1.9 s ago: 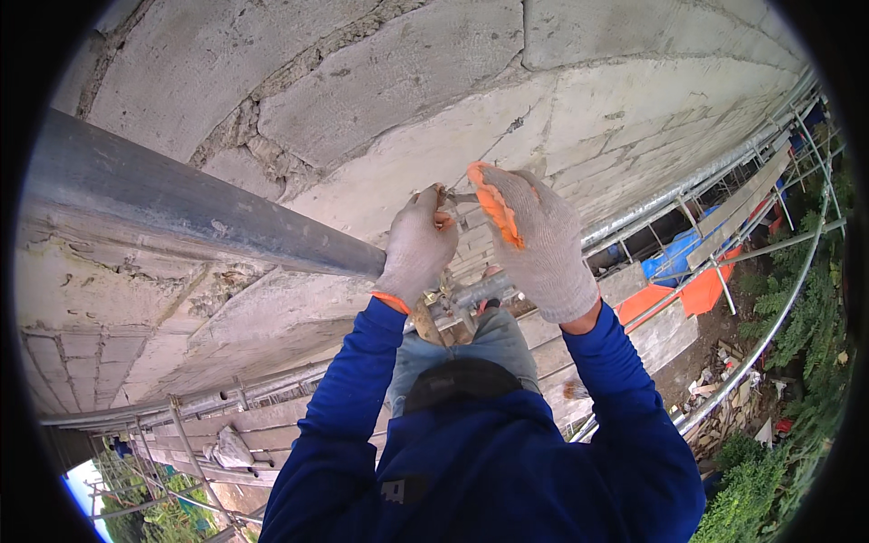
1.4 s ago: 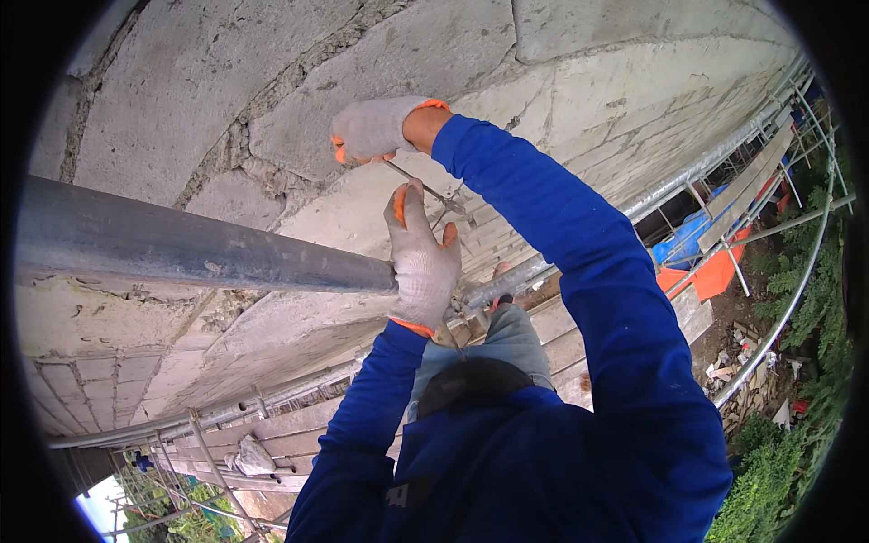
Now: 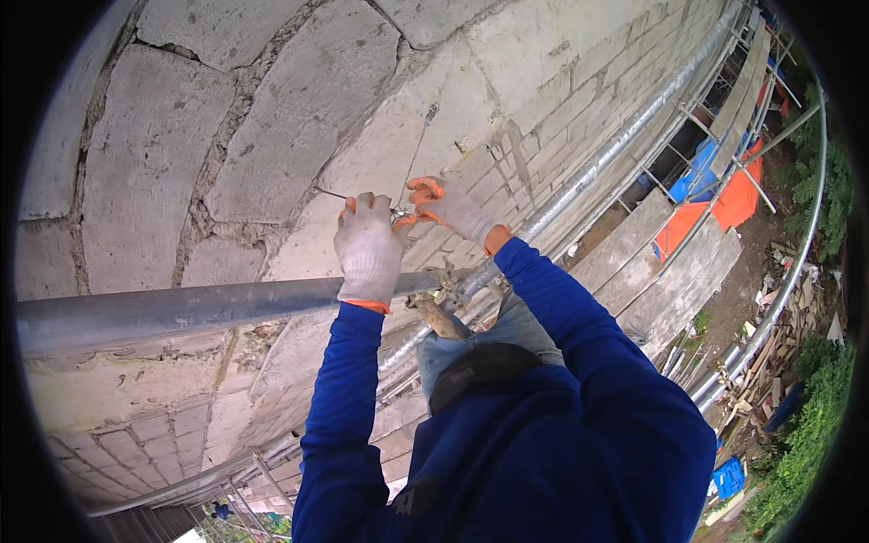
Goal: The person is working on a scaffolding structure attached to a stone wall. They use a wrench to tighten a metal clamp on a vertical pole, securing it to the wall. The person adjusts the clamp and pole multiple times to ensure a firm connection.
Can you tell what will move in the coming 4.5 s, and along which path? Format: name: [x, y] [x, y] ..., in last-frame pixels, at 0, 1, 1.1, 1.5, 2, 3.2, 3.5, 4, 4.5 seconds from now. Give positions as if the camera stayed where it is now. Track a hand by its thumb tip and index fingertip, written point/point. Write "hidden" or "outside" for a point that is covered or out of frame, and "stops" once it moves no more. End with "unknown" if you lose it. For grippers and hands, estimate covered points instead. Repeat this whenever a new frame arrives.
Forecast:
silver metal wrench: [356, 202] [384, 212] [384, 213] [342, 235] [348, 235] [437, 198] [471, 230] [467, 258] [458, 274]
left hand: [406, 221]/[384, 209] [393, 223]/[370, 209] [394, 226]/[373, 210] [393, 232]/[372, 213] [405, 256]/[377, 223] [399, 277]/[364, 270] [424, 276]/[390, 273] [406, 271]/[383, 265] [430, 266]/[409, 264]
right hand: [417, 203]/[410, 183] [352, 227]/[342, 217] [345, 234]/[336, 225] [341, 245]/[331, 237] [341, 250]/[329, 244] [432, 226]/[428, 224] [467, 251]/[465, 252] [468, 282]/[469, 285] [457, 293]/[462, 291]

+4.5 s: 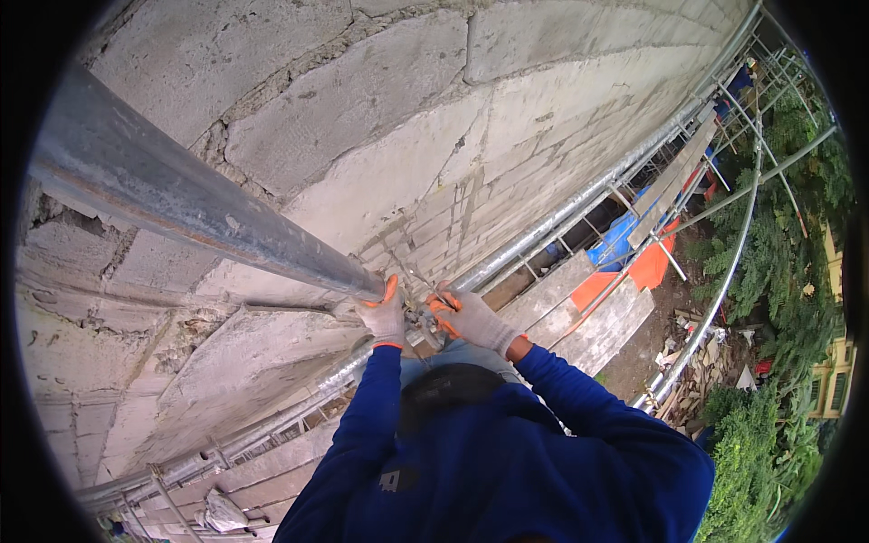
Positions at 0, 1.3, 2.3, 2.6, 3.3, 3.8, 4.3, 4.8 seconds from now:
silver metal wrench: [434, 291] [405, 277] [404, 292] [396, 283] [406, 303] [406, 305] [364, 246] [345, 256]
left hand: [395, 284]/[372, 280] [386, 295]/[370, 288] [391, 306]/[382, 294] [393, 298]/[381, 284] [392, 309]/[384, 293] stops
right hand: [434, 308]/[434, 309] [425, 305]/[416, 284] [407, 286]/[409, 289] [399, 286]/[402, 279] [422, 318]/[415, 302] [429, 357]/[404, 349] [343, 230]/[325, 229] [300, 235]/[321, 238]

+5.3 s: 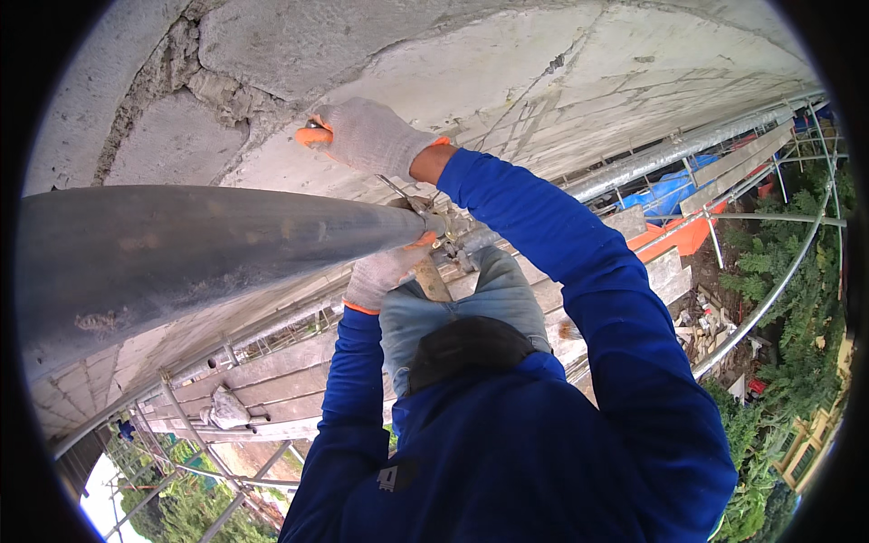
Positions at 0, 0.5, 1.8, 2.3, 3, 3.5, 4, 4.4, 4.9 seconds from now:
silver metal wrench: [379, 176] [388, 168] [408, 179] [405, 180] [431, 209] [439, 214] [441, 213] [455, 206] [530, 248]
left hand: [430, 242]/[424, 234] [433, 235]/[426, 228] [423, 236]/[410, 189] [425, 236]/[411, 216] [426, 232]/[411, 209] [429, 233]/[415, 214] [423, 234]/[411, 217] [422, 227]/[403, 205] [422, 210]/[403, 194]
right hand: [322, 140]/[335, 133] [337, 134]/[354, 134] [419, 192]/[398, 170] [415, 192]/[408, 176] [447, 217]/[448, 209] [456, 231]/[458, 224] [454, 232]/[456, 225] [462, 220]/[461, 215] [519, 257]/[512, 262]

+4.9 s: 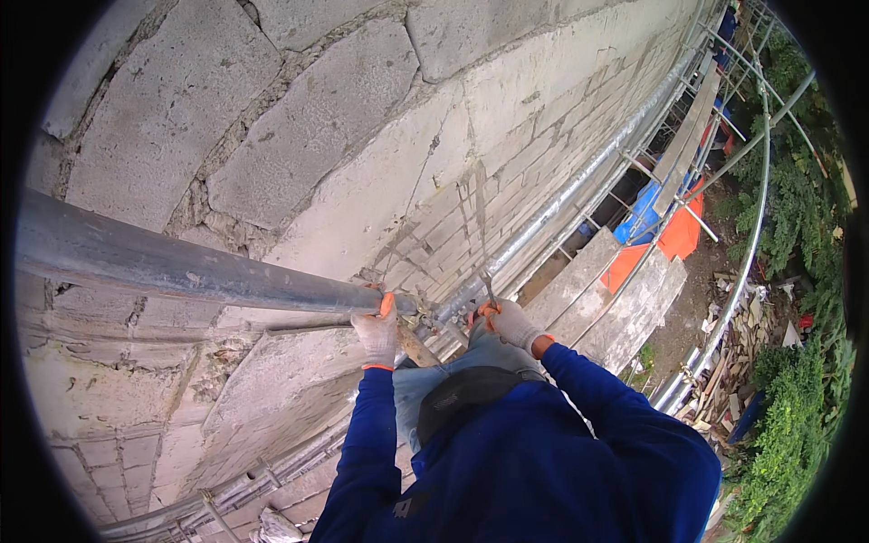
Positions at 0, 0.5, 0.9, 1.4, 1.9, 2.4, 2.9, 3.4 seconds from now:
silver metal wrench: [492, 299] [527, 307] [483, 153] [447, 136] [441, 131] [501, 190] [543, 321] hidden
left hand: [388, 296]/[370, 288] [351, 330]/[311, 325] [429, 208]/[408, 187] [408, 175]/[415, 179] [413, 174]/[421, 184] [357, 296]/[319, 268] [164, 198]/[145, 180] [165, 224]/[142, 203]
right hand: [485, 310]/[482, 316] [517, 313]/[511, 315] [466, 153]/[461, 155] [434, 134]/[426, 139] [430, 135]/[425, 144] [493, 193]/[482, 200] [534, 320]/[528, 328] [539, 359]/[543, 364]

